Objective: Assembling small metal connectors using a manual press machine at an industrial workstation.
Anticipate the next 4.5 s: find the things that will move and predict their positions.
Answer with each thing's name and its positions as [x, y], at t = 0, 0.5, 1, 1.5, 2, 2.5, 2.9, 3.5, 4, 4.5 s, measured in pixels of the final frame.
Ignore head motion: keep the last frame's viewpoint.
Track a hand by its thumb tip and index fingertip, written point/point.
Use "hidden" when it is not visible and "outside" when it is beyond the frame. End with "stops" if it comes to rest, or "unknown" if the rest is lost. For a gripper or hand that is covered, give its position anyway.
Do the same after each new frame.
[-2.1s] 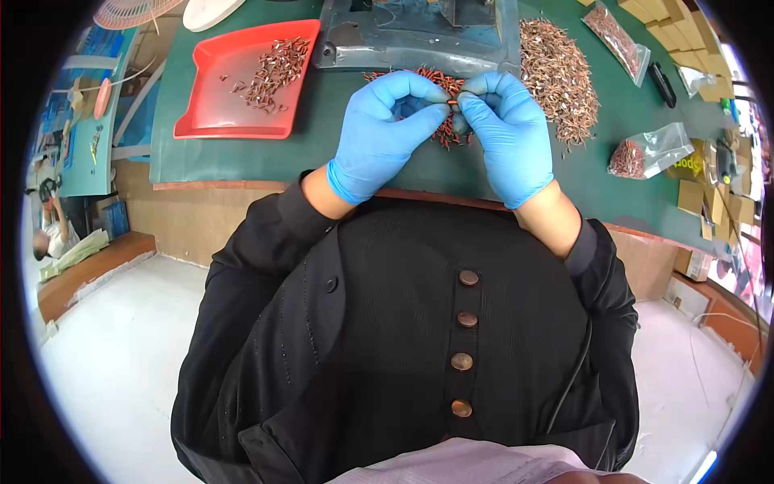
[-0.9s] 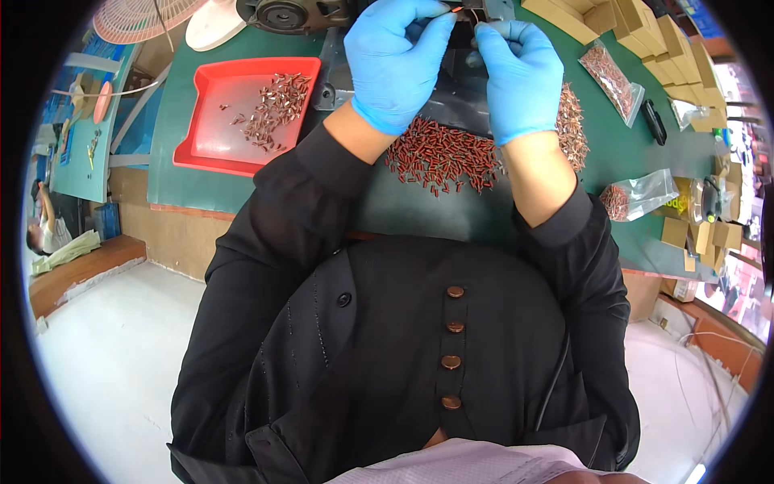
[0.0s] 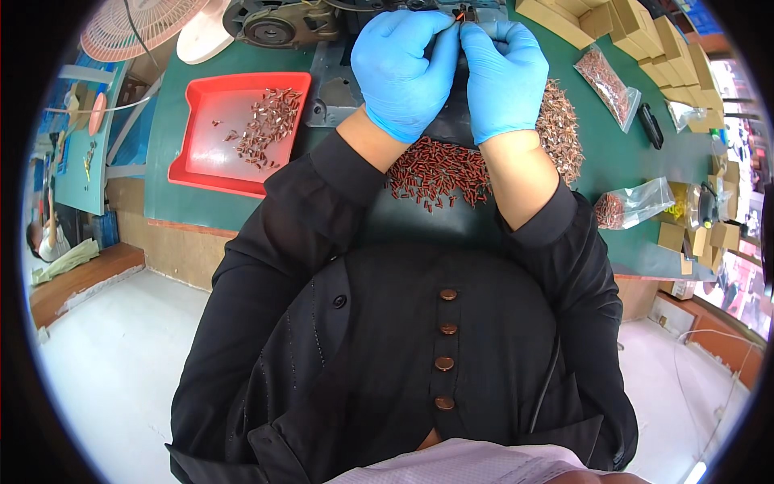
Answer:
small red connector sleeve: [460, 18] [461, 22] [341, 161] hidden hidden hidden hidden hidden hidden hidden
thin metal lead: [464, 17] [465, 20] [355, 158] hidden hidden hidden hidden hidden hidden hidden
thin metal lead: hidden hidden hidden hidden hidden [470, 287] [462, 262] [441, 270] [437, 276] [442, 258]
left hand: [456, 27]/[454, 21] [452, 32]/[449, 27] [322, 183]/[326, 167] [273, 200]/[266, 187] [419, 246]/[429, 233] [461, 290]/[472, 282] [453, 264]/[460, 259] [414, 251]/[416, 245] [351, 188]/[351, 180] [410, 247]/[413, 238]
right hand: [466, 30]/[471, 33] [489, 58]/[487, 57] [551, 197]/[546, 192] [522, 229]/[524, 217] [517, 240]/[520, 235] [477, 293]/[462, 286] [465, 274]/[460, 260] [452, 273]/[452, 266] [447, 281]/[448, 274] [450, 271]/[445, 266]

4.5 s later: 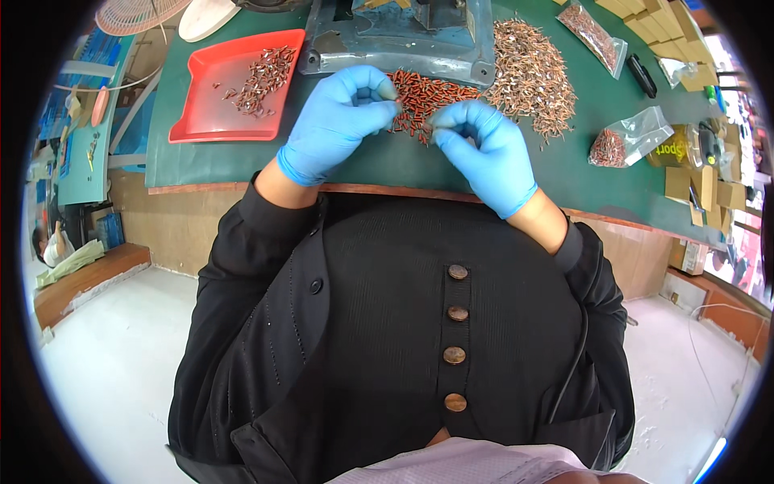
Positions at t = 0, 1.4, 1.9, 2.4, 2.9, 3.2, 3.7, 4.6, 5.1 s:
thin metal lead: [428, 127] outside outside outside [331, 17] hidden hidden hidden hidden
small red connector sleeve: [398, 104] outside outside outside [318, 21] hidden hidden hidden hidden
left hand: [393, 111]/[395, 102] outside outside outside [310, 32]/[310, 21] [226, 96]/[224, 87] [383, 131]/[387, 123] [378, 128]/[382, 117] [375, 131]/[377, 119]
right hand: [439, 143]/[433, 136] outside outside outside [517, 94]/[514, 91] [519, 132]/[520, 122] [531, 133]/[532, 125] [517, 146]/[520, 137] [516, 133]/[511, 128]

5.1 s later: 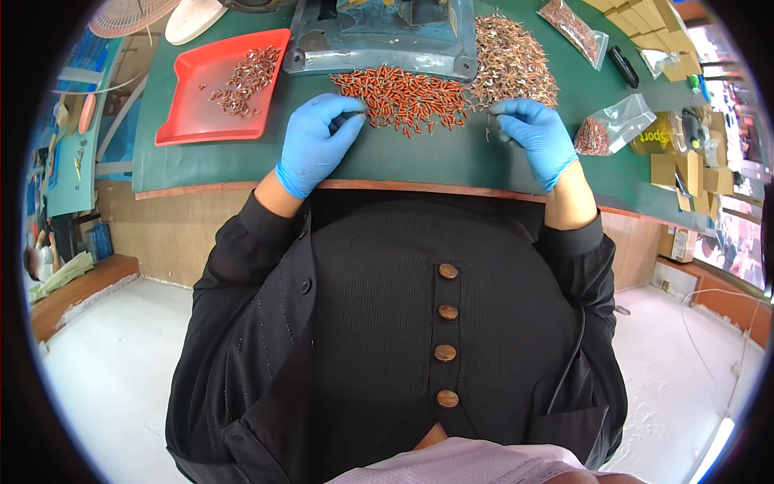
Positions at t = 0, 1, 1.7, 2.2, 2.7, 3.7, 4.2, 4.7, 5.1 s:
thin metal lead: [490, 117] [416, 134] [411, 138] [408, 140] [417, 133] [382, 139] [375, 149] [388, 121] [397, 101]
small red connector sleeve: hidden hidden hidden hidden [377, 99] [357, 154] [362, 159] [376, 125] [388, 99]
left hand: [362, 119]/[364, 107] [408, 142]/[409, 136] [332, 95]/[334, 86] [329, 103]/[328, 98] [369, 102]/[378, 94] [351, 169]/[357, 157] [354, 173]/[354, 158] [335, 163]/[331, 154] [367, 117]/[364, 106]
right hand: [501, 119]/[497, 114] [422, 140]/[420, 132] [422, 143]/[422, 138] [419, 147]/[419, 142] [425, 139]/[423, 134] [384, 143]/[380, 134] [379, 149]/[377, 142] [371, 162]/[371, 160] [380, 129]/[380, 123]

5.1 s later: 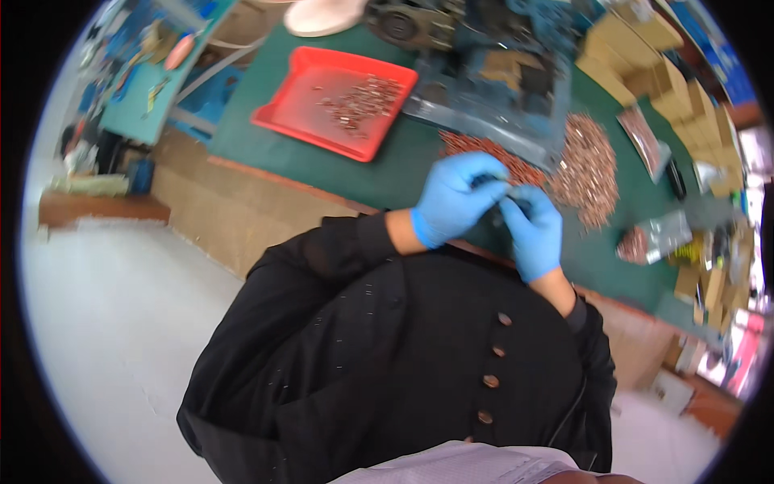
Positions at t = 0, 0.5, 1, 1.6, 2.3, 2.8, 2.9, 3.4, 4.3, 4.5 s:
thin metal lead: [521, 183] [531, 167] [564, 59] [563, 44] [568, 47] [489, 74] hidden hidden hidden hidden
small red connector sleeve: [520, 182] [533, 162] [556, 49] [562, 41] [565, 45] [481, 74] [413, 75] hidden hidden hidden
left hand: [502, 190]/[503, 182] [527, 164]/[527, 153] [550, 55]/[548, 49] [554, 46]/[555, 41] [558, 49]/[558, 45] [471, 84]/[470, 73] [412, 88]/[407, 76] [437, 195]/[443, 189] [455, 182]/[446, 143] [458, 177]/[450, 138]
right hand: [505, 202]/[505, 196] [531, 177]/[528, 174] [567, 69]/[568, 71] [566, 52]/[567, 56] [571, 68]/[570, 70] [595, 202]/[595, 197] [588, 216]/[591, 210] [564, 231]/[571, 229] [593, 258]/[595, 252] [594, 257]/[596, 251]

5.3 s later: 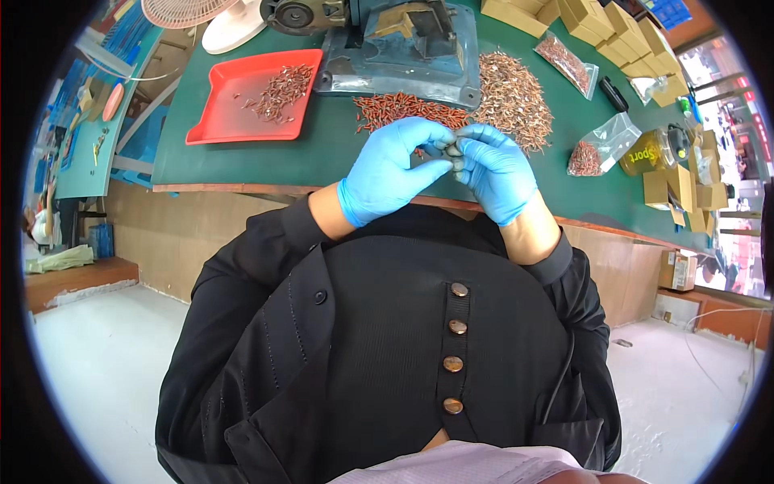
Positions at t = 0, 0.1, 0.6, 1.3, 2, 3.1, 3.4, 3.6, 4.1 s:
thin metal lead: [456, 144] [450, 147] [451, 152] [438, 142] [400, 154] [442, 98] [434, 1] outside outside
small red connector sleeve: hidden hidden hidden hidden [389, 153] [391, 98] outside outside outside
left hand: [441, 164]/[449, 140] [438, 162]/[445, 143] [442, 158]/[446, 149] [348, 118]/[345, 114] [384, 161]/[384, 151] [387, 105]/[387, 96] outside outside outside
right hand: [466, 141]/[458, 132] [463, 145]/[456, 137] [453, 158]/[452, 148] [447, 149]/[449, 145] [406, 150]/[404, 141] [445, 101]/[445, 102] [438, 11]/[438, 12] outside outside

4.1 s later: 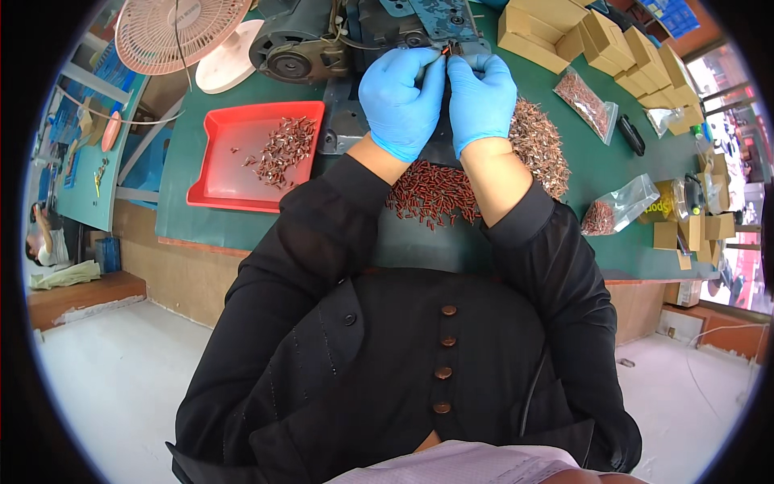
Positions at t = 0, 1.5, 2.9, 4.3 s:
left hand: [437, 61]/[434, 57] [453, 66]/[452, 64] [525, 273]/[529, 264] [452, 279]/[456, 274]
right hand: [454, 60]/[458, 65] [480, 89]/[478, 86] [564, 237]/[563, 233] [462, 283]/[461, 271]

